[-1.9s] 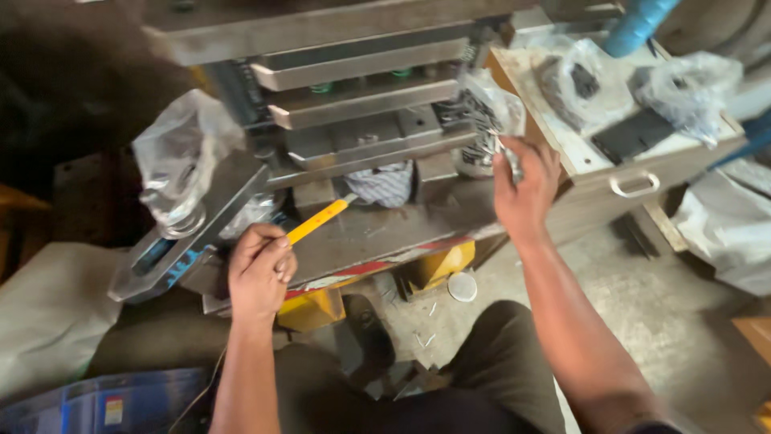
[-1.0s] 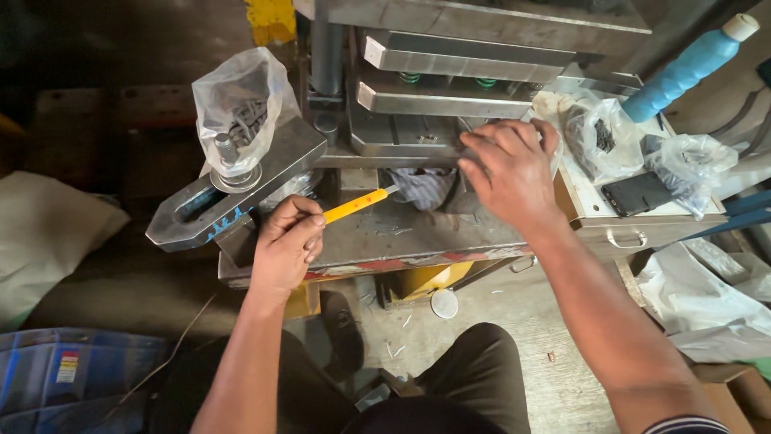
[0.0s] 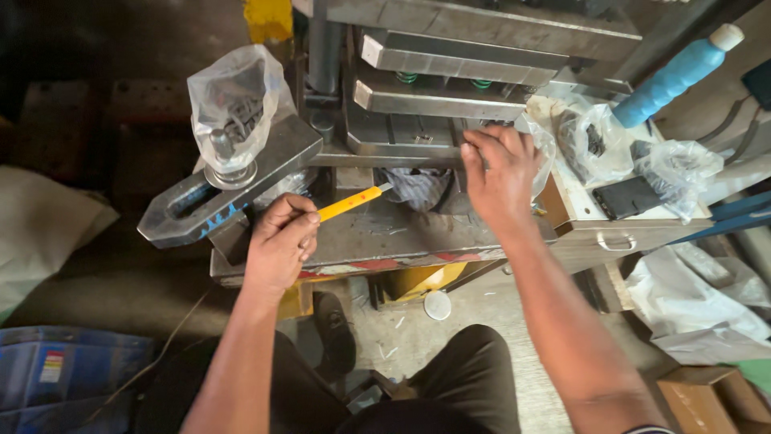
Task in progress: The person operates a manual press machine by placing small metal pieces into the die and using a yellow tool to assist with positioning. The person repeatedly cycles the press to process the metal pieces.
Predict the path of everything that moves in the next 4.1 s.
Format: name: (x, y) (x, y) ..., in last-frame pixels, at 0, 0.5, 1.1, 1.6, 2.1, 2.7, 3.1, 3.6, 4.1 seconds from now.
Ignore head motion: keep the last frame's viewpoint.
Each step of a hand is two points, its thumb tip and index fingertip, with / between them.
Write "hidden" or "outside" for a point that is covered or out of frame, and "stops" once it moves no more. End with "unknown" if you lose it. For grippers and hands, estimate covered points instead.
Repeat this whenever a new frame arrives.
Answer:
small metal strip: hidden hidden hidden hidden hidden (470, 220) (468, 220) (446, 257) (464, 152)
left hand: (315, 217)/(311, 213) (326, 213)/(324, 213) (334, 212)/(331, 210) (330, 213)/(327, 210) (315, 216)/(310, 212) (302, 217)/(297, 213) (297, 216)/(294, 213) (303, 216)/(298, 213) (317, 216)/(312, 213)
right hand: (467, 151)/(467, 137) (442, 151)/(467, 109) (440, 133)/(460, 96) (441, 130)/(458, 91) (470, 188)/(483, 163) (430, 260)/(455, 228) (427, 260)/(459, 223) (451, 260)/(455, 253) (448, 196)/(459, 169)

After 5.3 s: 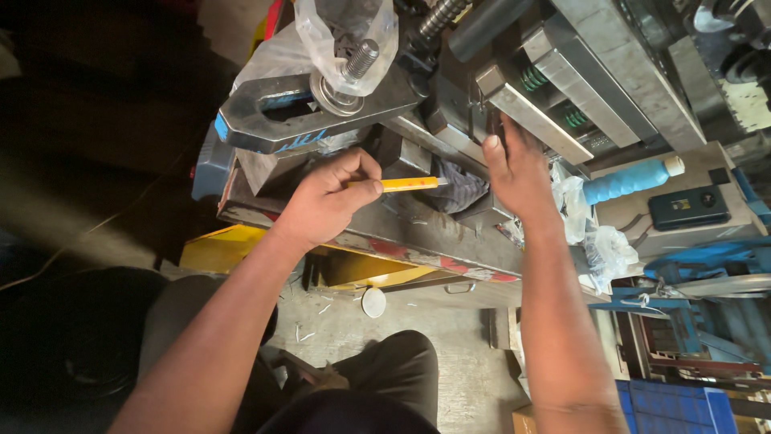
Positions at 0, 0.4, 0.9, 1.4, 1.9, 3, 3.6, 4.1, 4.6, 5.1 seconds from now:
yellow utility knife: (404, 184) (403, 184) (402, 187) (392, 175) (430, 100) (437, 110) (433, 114) (412, 129) (368, 175) (387, 183)
left hand: (378, 190)/(376, 188) (377, 190)/(374, 188) (372, 195)/(369, 193) (356, 180)/(354, 177) (408, 96)/(411, 96) (412, 114)/(412, 111) (404, 117)/(405, 114) (385, 156)/(383, 155) (334, 183)/(331, 181) (361, 194)/(359, 194)
right hand: (489, 139)/(506, 109) (479, 149)/(510, 118) (460, 158)/(510, 119) (437, 157)/(485, 89) (431, 155)/(460, 94) (430, 159)/(461, 100) (428, 155)/(460, 103) (425, 151)/(447, 103) (431, 149)/(441, 104) (431, 130)/(443, 129)

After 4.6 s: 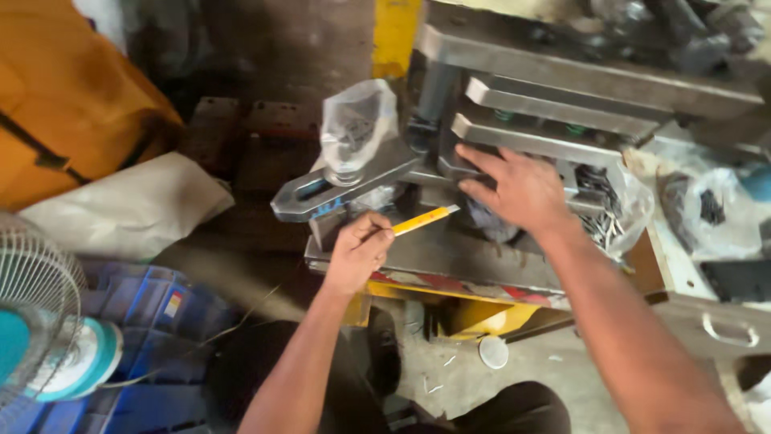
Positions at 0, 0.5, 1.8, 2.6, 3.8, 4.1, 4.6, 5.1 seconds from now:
left hand: (390, 234)/(387, 232) (411, 239)/(410, 239) (396, 244)/(394, 243) (398, 242)/(395, 242) (399, 243)/(396, 243) (394, 245)/(389, 244) (390, 241)/(387, 241) (387, 241)/(383, 240)
right hand: (464, 187)/(465, 148) (436, 175)/(442, 172) (462, 188)/(468, 153) (481, 173)/(488, 169) (468, 194)/(499, 126) (500, 215)/(508, 199) (458, 283)/(468, 265) (485, 272)/(499, 260)

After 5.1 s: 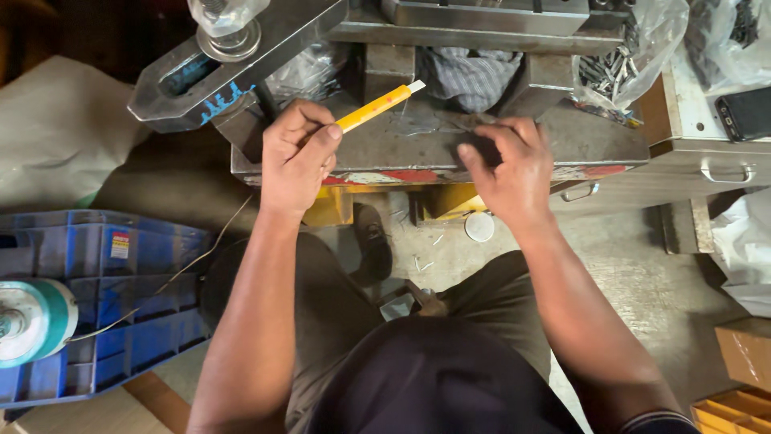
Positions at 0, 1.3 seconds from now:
small metal strip: (464, 127) (477, 107)
right hand: (463, 148)/(479, 130) (473, 123)/(479, 93)

